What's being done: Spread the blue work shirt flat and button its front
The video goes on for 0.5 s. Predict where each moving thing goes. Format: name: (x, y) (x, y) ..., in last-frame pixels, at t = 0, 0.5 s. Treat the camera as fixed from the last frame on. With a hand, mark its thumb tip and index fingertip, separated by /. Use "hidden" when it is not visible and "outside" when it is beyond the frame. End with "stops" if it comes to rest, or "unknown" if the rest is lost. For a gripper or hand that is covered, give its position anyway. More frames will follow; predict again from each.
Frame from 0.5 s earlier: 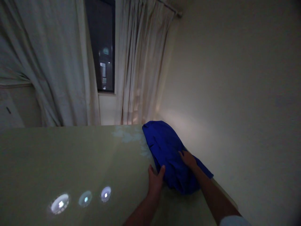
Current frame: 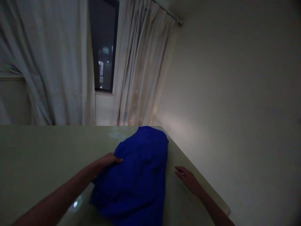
folded blue work trousers: (136, 176) (69, 181)
left hand: (123, 161)/(123, 161) (103, 209)/(114, 172)
right hand: (176, 171)/(173, 168) (143, 162)/(141, 147)

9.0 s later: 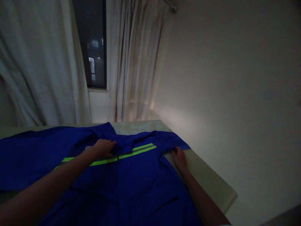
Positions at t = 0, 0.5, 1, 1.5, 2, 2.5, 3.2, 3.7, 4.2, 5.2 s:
blue work shirt with green stripes: (120, 182) (120, 190) (114, 206) (117, 210) (118, 197) (120, 191) (118, 194) (118, 196) (119, 201) (116, 203)
left hand: (113, 153)/(115, 145) (119, 139)/(119, 131) (121, 180)/(122, 164) (114, 181)/(121, 175) (113, 188)/(118, 187) (122, 189)/(123, 192) (121, 187)/(121, 188) (122, 186)/(121, 189) (125, 194)/(122, 197) (130, 212)/(124, 224)
right hand: (173, 150)/(173, 147) (174, 151)/(173, 147) (146, 166)/(151, 171) (137, 210)/(125, 195) (123, 195)/(126, 190) (123, 195)/(125, 195) (120, 194)/(123, 196) (122, 195)/(125, 193) (127, 193)/(127, 190) outside

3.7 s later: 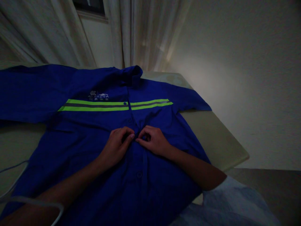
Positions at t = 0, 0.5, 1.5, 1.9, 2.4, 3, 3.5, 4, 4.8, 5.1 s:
blue work shirt with green stripes: (132, 141) (133, 146) (130, 147) (130, 147) (130, 146) (129, 146) (129, 146) (130, 146) (131, 149) (132, 145)
left hand: (135, 135)/(134, 136) (139, 142)/(136, 142) (144, 155)/(139, 161) (144, 157)/(139, 162) (144, 154)/(137, 164) (145, 152)/(137, 161) (145, 154)/(139, 163) (145, 153)/(140, 162) (147, 188)/(161, 167) (147, 174)/(150, 164)
right hand: (135, 141)/(139, 140) (141, 142)/(140, 140) (145, 176)/(144, 176) (144, 172)/(146, 170) (143, 170)/(145, 169) (144, 172)/(143, 171) (144, 169)/(148, 168) (144, 168)/(150, 168) (150, 151)/(152, 134) (159, 135)/(157, 123)

